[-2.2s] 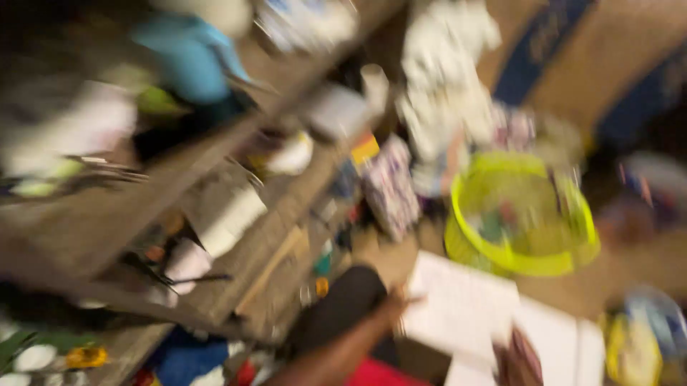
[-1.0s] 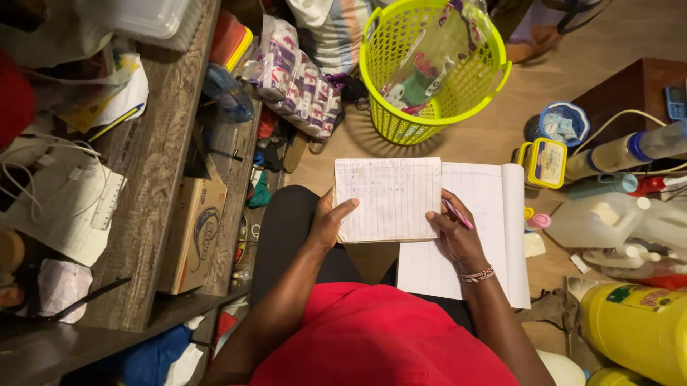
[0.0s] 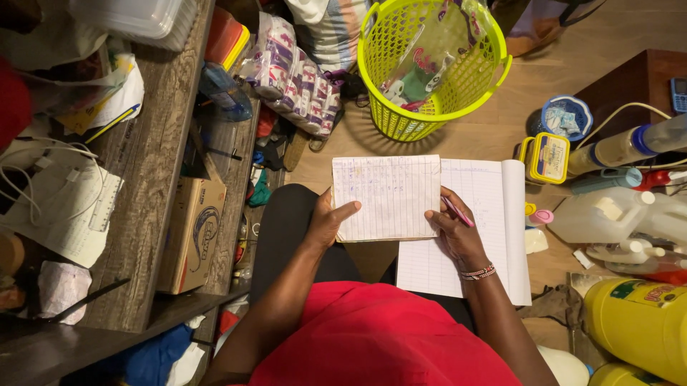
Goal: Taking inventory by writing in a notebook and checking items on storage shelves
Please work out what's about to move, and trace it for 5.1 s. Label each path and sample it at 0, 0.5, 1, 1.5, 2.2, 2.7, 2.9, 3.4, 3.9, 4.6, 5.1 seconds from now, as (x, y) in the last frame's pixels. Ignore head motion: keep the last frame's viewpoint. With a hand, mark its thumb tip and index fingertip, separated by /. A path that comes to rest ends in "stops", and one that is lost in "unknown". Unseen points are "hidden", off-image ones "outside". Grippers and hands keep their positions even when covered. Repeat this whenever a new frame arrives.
small worn lined notebook: (386, 198) (396, 209) (399, 218) (397, 222) stops
left hand: (365, 206)/(356, 181) (372, 213)/(366, 192) (376, 222)/(371, 202) (375, 223)/(373, 206) (356, 194)/(376, 197) (357, 195)/(376, 193) (357, 194)/(375, 196) (358, 196)/(375, 202) (361, 197)/(377, 204) (355, 195)/(375, 198) (358, 198)/(377, 196)

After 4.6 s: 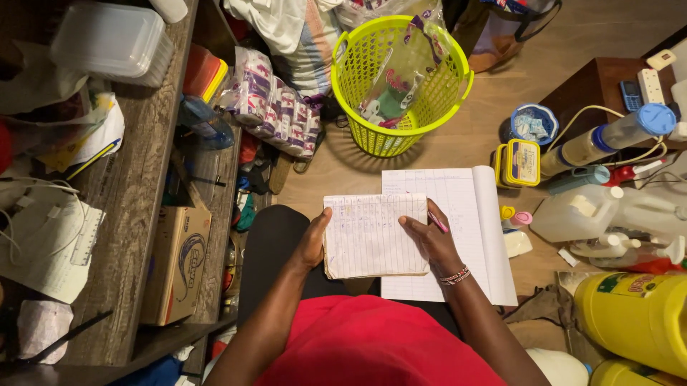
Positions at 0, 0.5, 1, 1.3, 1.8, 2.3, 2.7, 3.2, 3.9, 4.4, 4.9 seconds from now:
left hand: (333, 208)/(353, 210) (335, 212)/(355, 208) (335, 209)/(354, 213) (335, 210)/(353, 214) (336, 211)/(355, 212) (340, 212)/(355, 215) (342, 212)/(356, 216) (344, 215)/(355, 215) (348, 218)/(355, 213) stops

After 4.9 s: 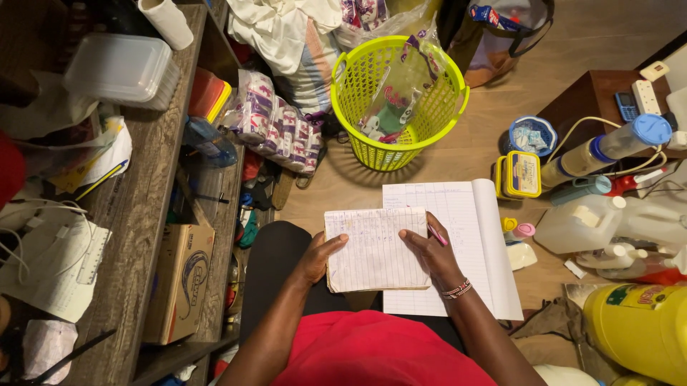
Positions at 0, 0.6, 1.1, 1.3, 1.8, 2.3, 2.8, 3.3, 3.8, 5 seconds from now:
small worn lined notebook: (377, 250) (376, 249) (377, 249) (376, 249) (376, 250) (377, 250) (376, 249) (376, 249) (376, 248) (341, 239)
pink pen: (437, 235) (438, 236) (438, 235) (437, 234) (438, 234) (438, 234) (437, 234) (437, 233) (438, 233) (486, 243)
left hand: (349, 234)/(355, 226) (350, 236)/(355, 227) (348, 234)/(354, 227) (346, 228)/(354, 226) (337, 225)/(356, 225) (336, 224)/(356, 223) (339, 227)/(354, 218) (336, 226)/(354, 222) (341, 226)/(355, 227) (308, 215)/(317, 217)
right hand: (394, 228)/(402, 216) (393, 228)/(402, 216) (395, 228)/(403, 215) (395, 228)/(404, 215) (393, 227)/(403, 214) (395, 227)/(403, 214) (394, 226)/(402, 213) (395, 225)/(403, 213) (395, 226)/(404, 212) (484, 229)/(470, 221)

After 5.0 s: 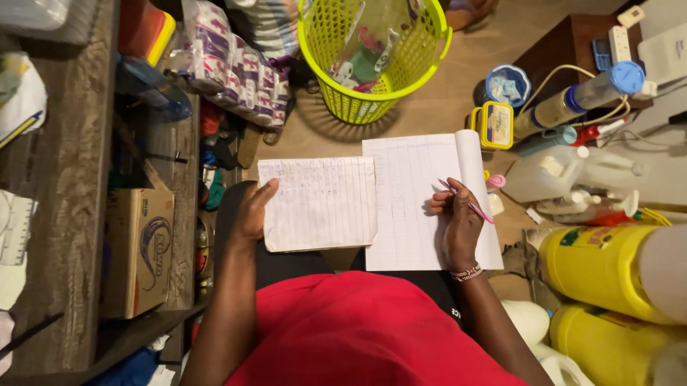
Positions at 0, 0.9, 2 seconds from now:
small worn lined notebook: (318, 204) (305, 197) (279, 167)
left hand: (280, 179)/(290, 180) (265, 175)/(277, 172) (229, 175)/(238, 163)
right hand: (466, 188)/(452, 179) (460, 192)/(453, 184) (454, 192)/(447, 193)

